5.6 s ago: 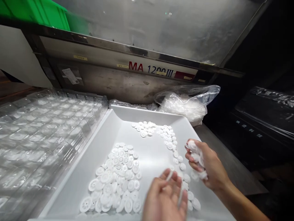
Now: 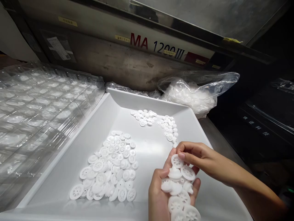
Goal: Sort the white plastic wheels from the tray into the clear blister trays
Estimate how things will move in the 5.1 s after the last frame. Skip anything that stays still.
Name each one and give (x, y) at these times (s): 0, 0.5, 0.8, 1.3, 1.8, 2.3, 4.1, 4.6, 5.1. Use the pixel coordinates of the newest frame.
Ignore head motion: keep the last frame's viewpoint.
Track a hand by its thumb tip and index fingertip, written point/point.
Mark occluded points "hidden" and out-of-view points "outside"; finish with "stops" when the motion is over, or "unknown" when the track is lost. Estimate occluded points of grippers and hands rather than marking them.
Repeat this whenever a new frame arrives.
handful of white plastic wheels: (179, 187) (179, 188) (178, 189) (177, 189) (178, 188) (178, 187) (178, 190) (124, 191) (97, 177)
white plastic wheel: hidden (191, 215) (190, 214) (190, 214) (190, 214) (190, 214) (191, 217) (134, 217) (106, 190)
left hand: (168, 165)/(172, 151) (170, 166)/(172, 151) (169, 166)/(170, 154) (169, 166)/(168, 155) (171, 165)/(170, 153) (169, 165)/(169, 152) (169, 167)/(170, 155) (112, 170)/(122, 153) (76, 163)/(94, 145)
right hand: (176, 154)/(178, 162) (189, 174)/(183, 155) (186, 171)/(183, 157) (187, 173)/(182, 160) (189, 166)/(185, 156) (192, 172)/(189, 154) unknown

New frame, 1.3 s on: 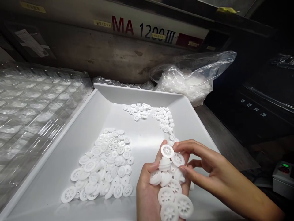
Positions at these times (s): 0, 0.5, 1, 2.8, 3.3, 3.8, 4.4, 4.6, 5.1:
handful of white plastic wheels: (170, 181) (171, 181) (171, 180) (172, 183) (110, 191) (80, 180) (101, 172) (104, 175) (104, 173)
white plastic wheel: (184, 206) (184, 206) (184, 206) (185, 208) (121, 217) (89, 193) (114, 169) (115, 163) (116, 157)
left hand: (161, 159)/(162, 147) (162, 158)/(163, 145) (161, 158)/(162, 143) (161, 160)/(164, 147) (94, 170)/(111, 151) (53, 167)/(78, 146) (84, 157)/(97, 140) (90, 160)/(101, 143) (91, 160)/(100, 146)
right hand: (180, 164)/(174, 151) (182, 157)/(177, 147) (185, 163)/(182, 144) unknown

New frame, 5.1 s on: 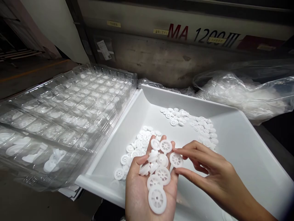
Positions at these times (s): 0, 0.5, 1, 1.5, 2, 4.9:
handful of white plastic wheels: (158, 169) (157, 166) (162, 170) (164, 169) (164, 169) (154, 155)
left hand: (151, 154)/(150, 142) (149, 153)/(147, 141) (154, 151)/(156, 138) (153, 150)/(156, 138) (153, 152)/(158, 138) (142, 148)/(145, 135)
right hand: (178, 168)/(173, 152) (173, 175)/(171, 156) (176, 180)/(171, 168) (174, 179)/(174, 167) (185, 180)/(178, 169) (185, 167)/(180, 166)

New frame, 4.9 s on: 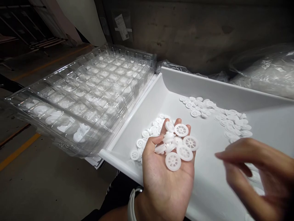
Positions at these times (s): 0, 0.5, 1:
left hand: (164, 134)/(166, 121) (168, 136)/(173, 122) (161, 132)/(164, 120)

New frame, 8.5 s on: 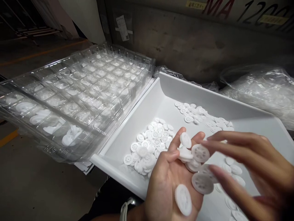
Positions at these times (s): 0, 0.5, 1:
handful of white plastic wheels: (194, 165) (199, 172) (199, 172)
left hand: (177, 147)/(182, 130) (192, 159)/(189, 134) (198, 171)/(190, 135)
right hand: (221, 157)/(211, 144) (208, 165)/(202, 162) (208, 171)/(200, 164)

